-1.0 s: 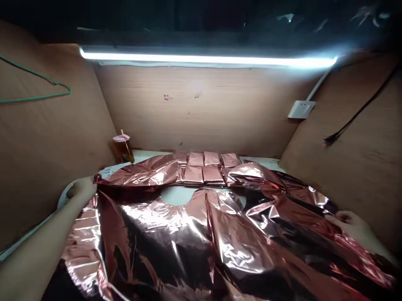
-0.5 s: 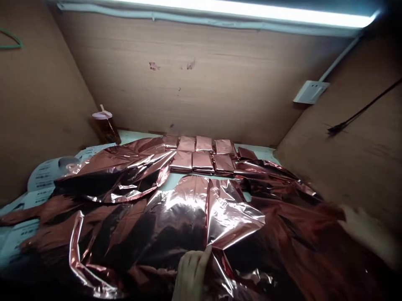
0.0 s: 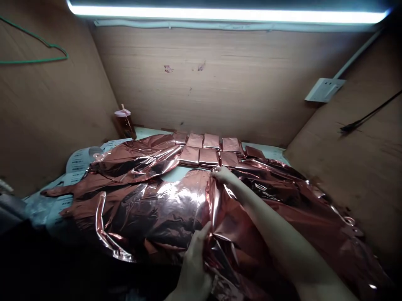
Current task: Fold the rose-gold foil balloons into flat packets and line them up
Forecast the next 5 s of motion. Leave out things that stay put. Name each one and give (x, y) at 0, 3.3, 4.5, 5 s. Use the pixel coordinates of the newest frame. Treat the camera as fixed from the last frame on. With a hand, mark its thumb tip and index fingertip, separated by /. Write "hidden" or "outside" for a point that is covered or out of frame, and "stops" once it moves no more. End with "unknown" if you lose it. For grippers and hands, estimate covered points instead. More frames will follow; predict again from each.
rose-gold foil balloon: (264, 238) (197, 187) (193, 197) (154, 195)
left hand: (210, 261)/(211, 226) (150, 140)/(148, 145) (170, 249)/(180, 226) unknown
right hand: (205, 171)/(214, 175) (261, 178)/(264, 181) unknown

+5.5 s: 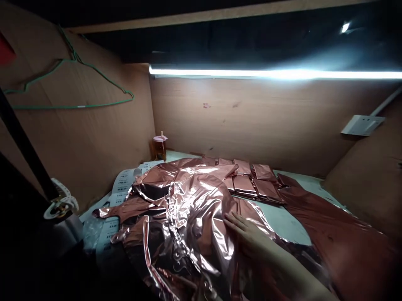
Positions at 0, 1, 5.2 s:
rose-gold foil balloon: (204, 222) (220, 236) (240, 248)
left hand: outside/(229, 289) (186, 242)/(188, 243) unknown
right hand: (245, 238)/(223, 220) (257, 247)/(261, 260) (256, 286)/(251, 266)

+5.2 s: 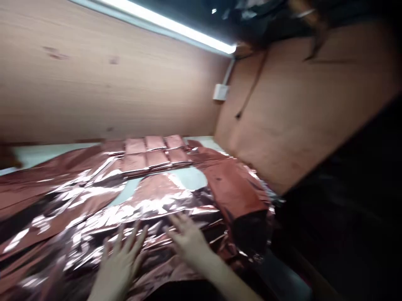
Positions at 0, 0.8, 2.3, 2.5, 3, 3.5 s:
rose-gold foil balloon: (151, 226) (143, 236) (137, 268) (137, 243) (130, 230) (126, 234)
right hand: (166, 247)/(162, 234) (157, 253)/(154, 234) (156, 288)/(137, 263) (153, 252)/(143, 250) (137, 234)/(129, 216) (133, 241)/(124, 221)

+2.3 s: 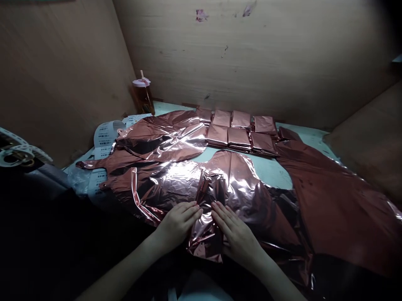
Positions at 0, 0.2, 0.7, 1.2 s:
rose-gold foil balloon: (208, 216) (212, 199) (206, 186) (201, 187)
left hand: (193, 223)/(205, 214) (196, 208)/(200, 208) (199, 195)/(198, 183) (191, 179)/(196, 172)
right hand: (218, 240)/(211, 213) (223, 214)/(215, 207) (210, 192)/(207, 175) (205, 195)/(203, 177)

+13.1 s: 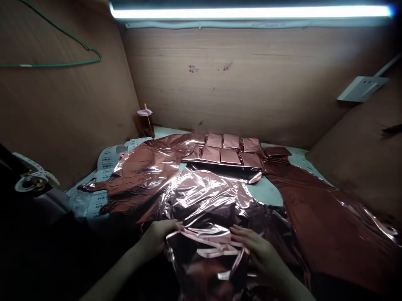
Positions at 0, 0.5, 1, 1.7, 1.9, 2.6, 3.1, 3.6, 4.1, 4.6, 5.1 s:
rose-gold foil balloon: (207, 226) (207, 199) (207, 199) (214, 214) (214, 210) (218, 212) (218, 214) (224, 226) (204, 241) (198, 213) (200, 200)
left hand: (177, 228)/(182, 229) (176, 199)/(175, 195) (219, 245)/(225, 216) (177, 213)/(177, 214) (178, 204)/(178, 206) (213, 226)/(215, 206) (216, 227)/(214, 214) (203, 220)/(203, 202) (201, 216)/(214, 209) (195, 238)/(200, 236) (193, 221)/(198, 202)
right hand: (244, 240)/(230, 235) (238, 203)/(237, 212) (232, 211)/(232, 201) (246, 229)/(240, 231) (238, 209)/(245, 217) (232, 227)/(229, 209) (216, 193)/(214, 196) (224, 239)/(212, 227) (233, 251)/(207, 233) (214, 237)/(209, 239) (212, 217)/(204, 203)

